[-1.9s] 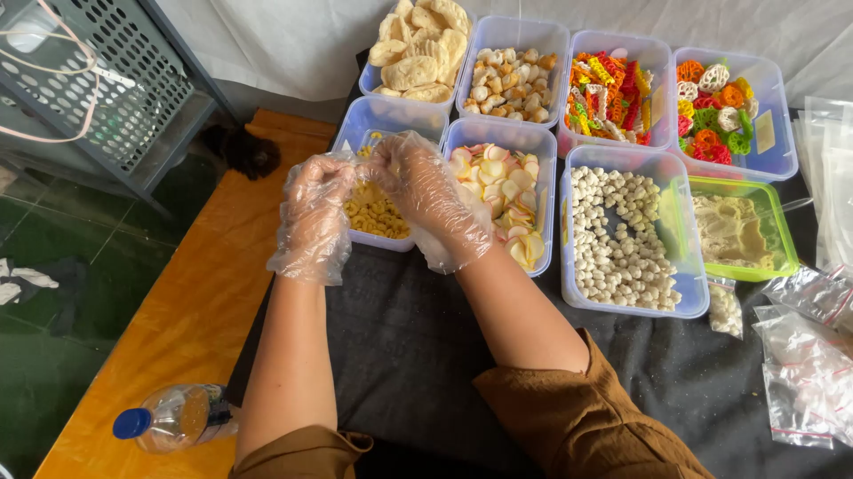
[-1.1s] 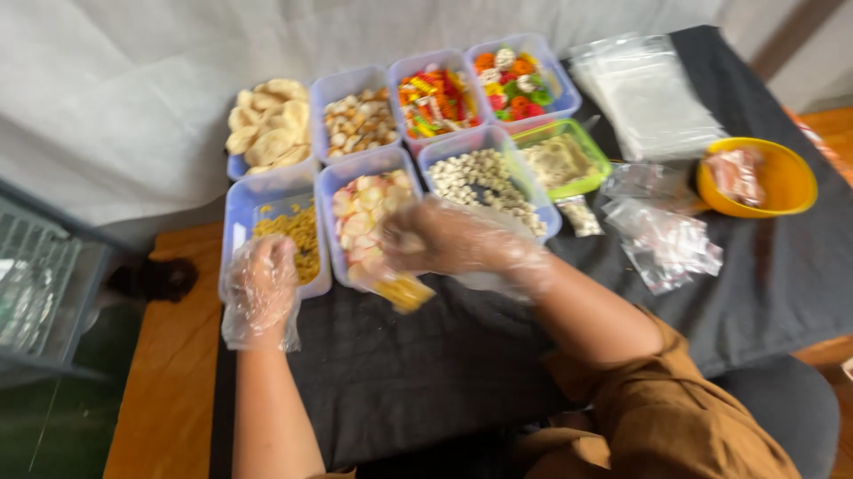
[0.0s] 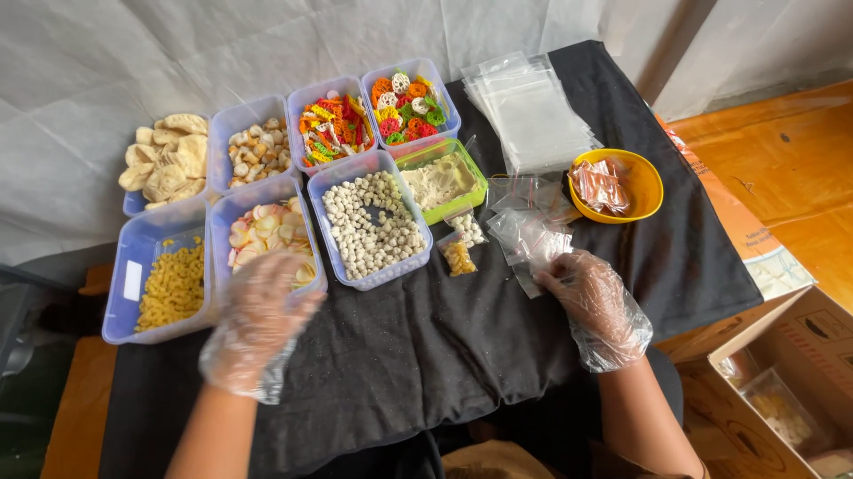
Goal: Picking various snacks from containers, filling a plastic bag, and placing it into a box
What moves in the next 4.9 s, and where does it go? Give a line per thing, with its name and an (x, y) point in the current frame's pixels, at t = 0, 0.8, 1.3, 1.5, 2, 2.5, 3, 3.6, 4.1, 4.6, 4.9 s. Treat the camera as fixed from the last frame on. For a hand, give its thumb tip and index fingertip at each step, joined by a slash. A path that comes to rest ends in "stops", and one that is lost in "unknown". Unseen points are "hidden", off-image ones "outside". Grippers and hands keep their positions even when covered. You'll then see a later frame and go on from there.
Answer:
small red-striped zip bag for powder: (536, 270) (551, 261) (505, 240) (454, 227) (383, 192) (392, 187) (395, 186) (402, 186) (401, 174) (402, 178) (402, 187)
left hand: (325, 292)/(305, 259) (360, 267)/(337, 262) (473, 273)/(436, 190) (437, 217)/(425, 188) (360, 195)/(340, 180) (352, 187)/(348, 174) (367, 184)/(364, 178) (345, 185)/(354, 172) (441, 217)/(372, 142) (422, 197)/(393, 154) (409, 198)/(400, 168)
right hand: (532, 276)/(552, 276) (552, 269)/(562, 271) (521, 243)/(524, 228) (468, 211)/(478, 204) (405, 193)/(402, 184) (405, 176)/(413, 173) (401, 172)/(410, 169) (416, 164)/(425, 171) (432, 172)/(426, 174) (405, 169)/(419, 175) (405, 171)/(395, 178)

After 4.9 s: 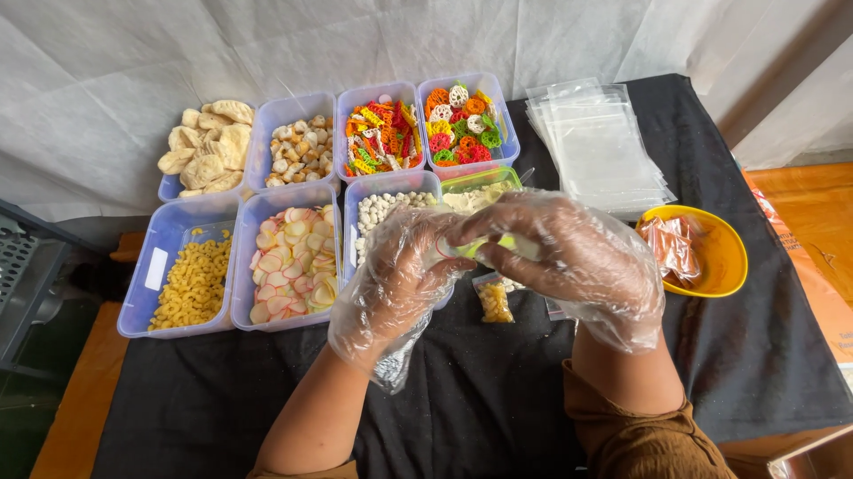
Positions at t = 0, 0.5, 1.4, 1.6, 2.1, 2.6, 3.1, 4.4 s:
small red-striped zip bag for powder: (460, 246) (443, 223) (434, 211) (433, 210) (436, 208) (433, 212) (433, 212) (442, 217)
clear plastic spoon: (522, 178) hidden hidden (506, 210) (491, 201) (486, 211) (504, 206) (511, 203)
left hand: (463, 253)/(460, 221) (450, 238)/(459, 208) (463, 216)/(440, 192) (462, 217)/(440, 191) (461, 215)/(441, 185) (460, 221)/(431, 183) (459, 222)/(434, 185) (468, 232)/(447, 193)
right hand: (471, 238)/(456, 241) (528, 175)/(525, 141) (534, 191)/(530, 181) (503, 208)/(502, 198) (492, 199)/(492, 189) (493, 216)/(484, 208) (523, 200)/(525, 197) (528, 197)/(533, 196)

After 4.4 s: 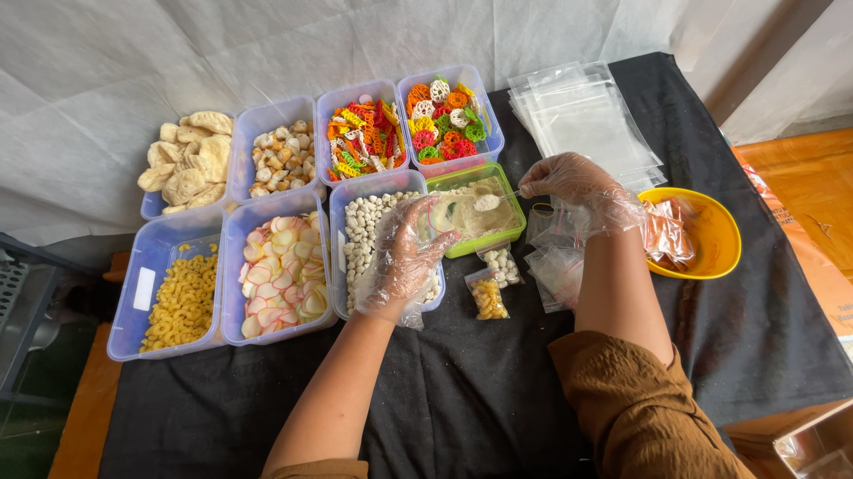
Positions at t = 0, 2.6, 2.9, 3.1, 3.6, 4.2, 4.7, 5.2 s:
small red-striped zip bag for powder: (433, 220) (418, 226) (436, 233) (442, 229) (454, 216) (451, 223) (446, 230) (456, 238)
clear plastic spoon: (504, 198) (513, 183) stops
left hand: (461, 232)/(436, 195) (423, 221)/(415, 195) (422, 218)/(445, 213) (428, 201)/(447, 208) (443, 219)/(444, 196) (433, 212)/(432, 206) (431, 212)/(434, 210) (438, 218)/(443, 220)

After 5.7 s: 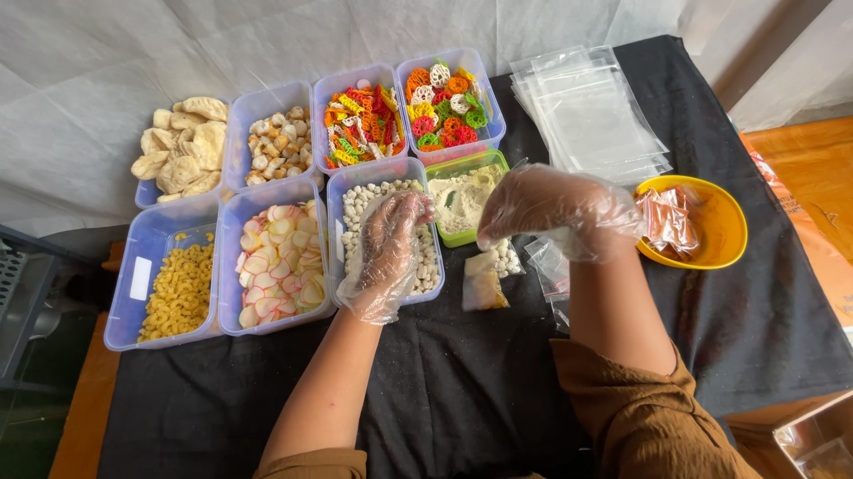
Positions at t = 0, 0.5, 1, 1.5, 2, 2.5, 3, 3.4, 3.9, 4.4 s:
large clear zip pouch: (589, 117) (589, 117) (577, 121) (524, 148) (388, 231) (449, 225) (469, 233) (614, 186) (663, 197) (505, 247)
left hand: (415, 194)/(432, 202) (419, 195)/(431, 205) (420, 198)/(429, 205) (419, 194)/(401, 171) (345, 206)/(346, 187) (386, 246)/(399, 214) (482, 308)/(481, 242) (551, 353)/(563, 308) (561, 322)/(562, 262) (514, 332)/(366, 233)
right hand: (483, 226)/(479, 220) (548, 183)/(566, 157) (539, 182)/(569, 154) (571, 114)/(549, 96) (578, 141)/(572, 96) (486, 341)/(472, 300) (470, 273)/(496, 287) (703, 159)/(687, 188) (711, 174)/(693, 205) (528, 224)/(535, 242)

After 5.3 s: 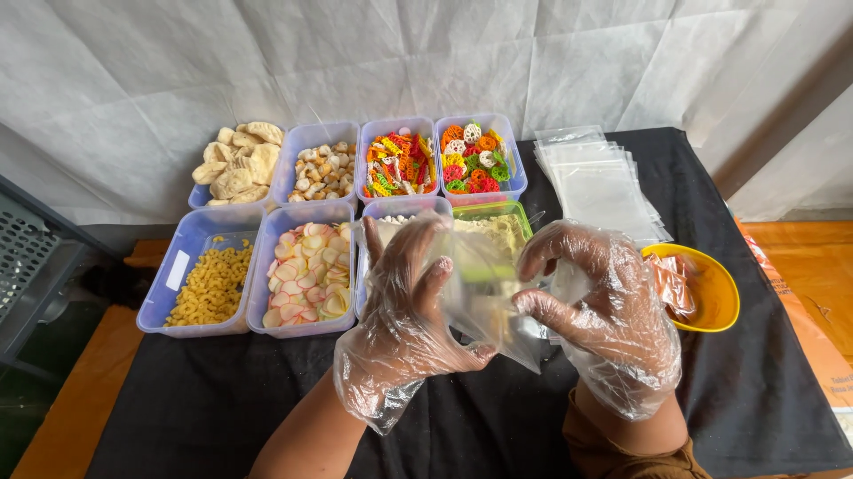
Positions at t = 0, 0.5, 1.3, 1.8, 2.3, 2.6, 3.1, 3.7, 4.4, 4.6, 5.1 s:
large clear zip pouch: (482, 286) (418, 274) (479, 198) (476, 237) (489, 250) (488, 244) (520, 387) (501, 371) (162, 292) (154, 298) (153, 300)
left hand: (506, 327)/(441, 262) (496, 300)/(478, 258) (395, 226)/(368, 184) (378, 224)/(373, 218) (395, 252)/(387, 241) (401, 238)/(371, 250) (437, 367)/(541, 315) (498, 408)/(557, 298) (199, 295)/(126, 260) (215, 280)/(160, 260) (244, 272)/(191, 257)
right hand: (511, 295)/(528, 283) (540, 260)/(481, 240) (518, 263)/(504, 193) (529, 291)/(511, 213) (561, 300)/(540, 214) (566, 302)/(542, 214) (641, 327)/(618, 295) (589, 330)/(566, 321) (329, 304)/(315, 277) (284, 284)/(281, 246) (304, 273)/(308, 272)

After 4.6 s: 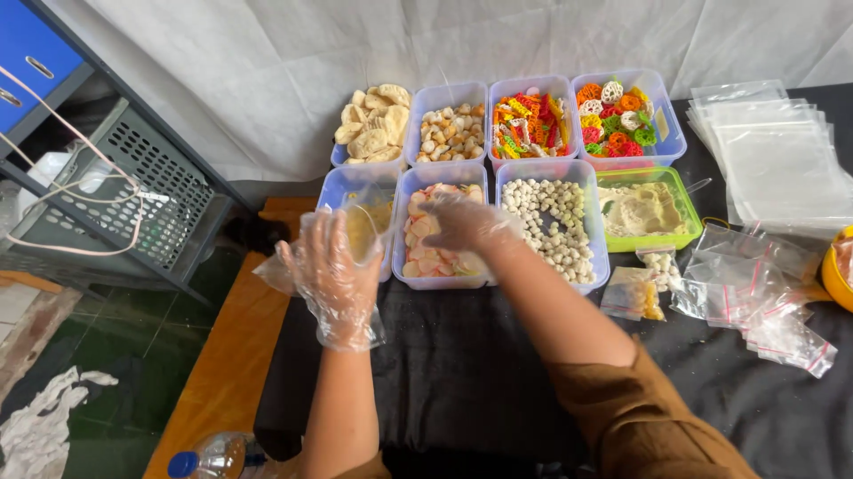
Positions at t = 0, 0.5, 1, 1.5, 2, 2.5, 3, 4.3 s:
left hand: (373, 235)/(341, 213) (397, 230)/(361, 212) (399, 233)/(373, 212) (402, 236)/(376, 212) (401, 230)/(361, 213) stops
right hand: (423, 244)/(418, 208) (433, 236)/(435, 236) (439, 212)/(433, 202) (394, 186)/(396, 169) (441, 251)/(428, 247) (449, 214)/(428, 214) (425, 200)/(418, 191) (446, 210)/(441, 209)

